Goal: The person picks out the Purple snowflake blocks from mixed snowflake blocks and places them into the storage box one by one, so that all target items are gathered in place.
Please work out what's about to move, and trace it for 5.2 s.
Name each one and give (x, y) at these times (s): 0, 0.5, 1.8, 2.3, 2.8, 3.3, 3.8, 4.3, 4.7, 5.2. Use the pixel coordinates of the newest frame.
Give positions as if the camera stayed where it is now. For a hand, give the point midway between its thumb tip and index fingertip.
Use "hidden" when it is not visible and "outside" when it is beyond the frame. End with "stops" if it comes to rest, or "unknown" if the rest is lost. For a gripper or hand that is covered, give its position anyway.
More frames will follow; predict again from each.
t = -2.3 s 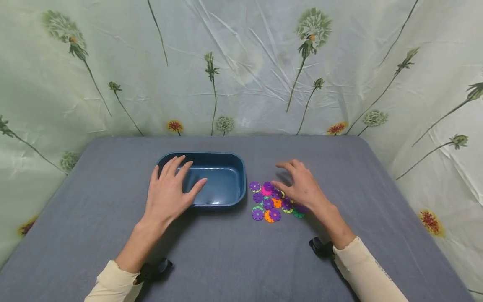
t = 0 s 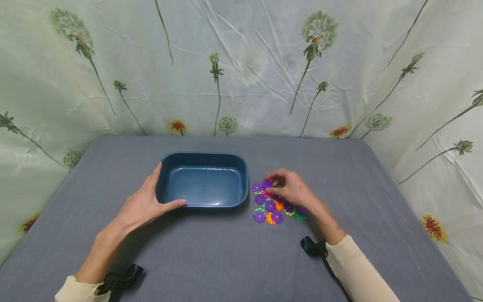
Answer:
purple snowflake block: (267, 185) (263, 179) (241, 170) (237, 171) (233, 172) (231, 174) (230, 176) stops
right hand: (264, 186) (260, 180) (236, 172) (233, 173) (229, 175) (226, 175) (226, 178) (226, 176) (227, 174) (232, 174)

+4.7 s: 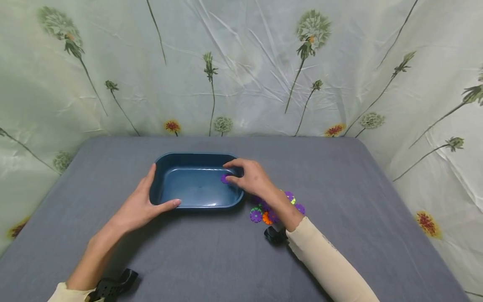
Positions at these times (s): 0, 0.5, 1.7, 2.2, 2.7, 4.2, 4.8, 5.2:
purple snowflake block: (252, 188) (252, 188) (252, 188) (252, 188) (253, 188) (252, 179) (249, 170) (248, 167)
right hand: (222, 174) (227, 174) (249, 176) (250, 182) (250, 186) (250, 179) (249, 170) (248, 166)

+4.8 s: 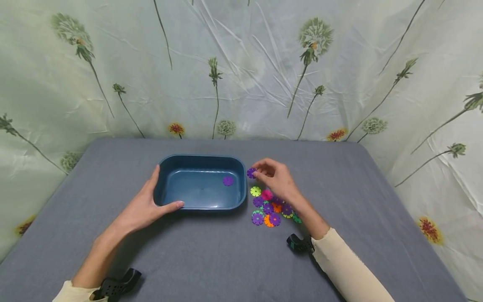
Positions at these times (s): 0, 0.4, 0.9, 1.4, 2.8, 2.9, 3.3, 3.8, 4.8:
purple snowflake block: (251, 173) (251, 170) (240, 174) (235, 178) (231, 190) stops
right hand: (251, 172) (251, 169) (239, 174) (235, 176) (228, 188) (228, 187) (228, 187) (229, 185) (252, 181)

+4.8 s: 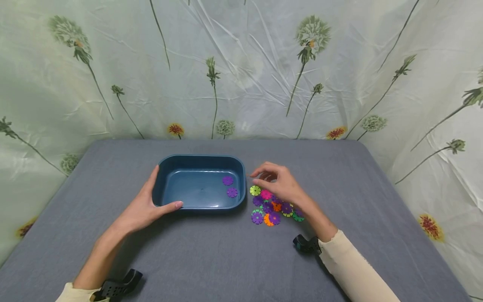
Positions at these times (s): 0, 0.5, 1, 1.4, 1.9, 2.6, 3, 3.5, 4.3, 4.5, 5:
purple snowflake block: (290, 197) (290, 197) (290, 197) (290, 197) (290, 197) (288, 197) (288, 196) (283, 194) (265, 176) (260, 174) (246, 170)
right hand: (250, 181) (263, 185) (268, 187) (272, 190) (278, 190) (285, 195) (284, 196) (281, 195) (264, 177) (258, 174) (245, 169)

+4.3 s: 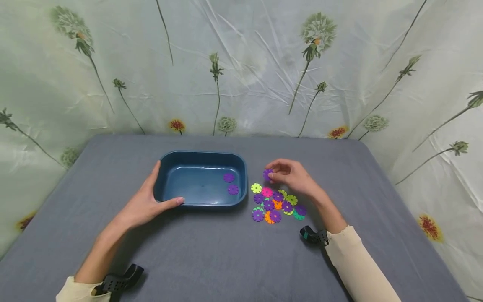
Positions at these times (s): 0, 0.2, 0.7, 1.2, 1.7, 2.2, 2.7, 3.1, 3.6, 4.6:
purple snowflake block: (268, 174) (262, 172) (249, 168) (239, 165) (231, 167) (223, 166) (218, 168) (217, 175) (218, 181) (218, 181)
right hand: (266, 175) (260, 172) (247, 167) (237, 163) (229, 165) (222, 166) (217, 167) (216, 173) (216, 174) (225, 173)

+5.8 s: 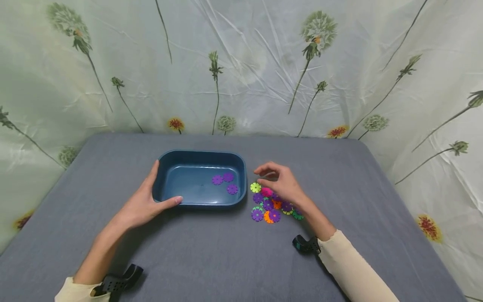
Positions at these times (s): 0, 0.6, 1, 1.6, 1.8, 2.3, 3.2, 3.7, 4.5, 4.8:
purple snowflake block: (257, 197) (257, 197) (258, 199) (257, 199) (258, 198) (257, 196) (254, 176) (245, 168) (230, 170) (225, 173)
right hand: (254, 179) (254, 194) (254, 198) (253, 200) (253, 200) (252, 196) (251, 176) (243, 166) (227, 168) (223, 171)

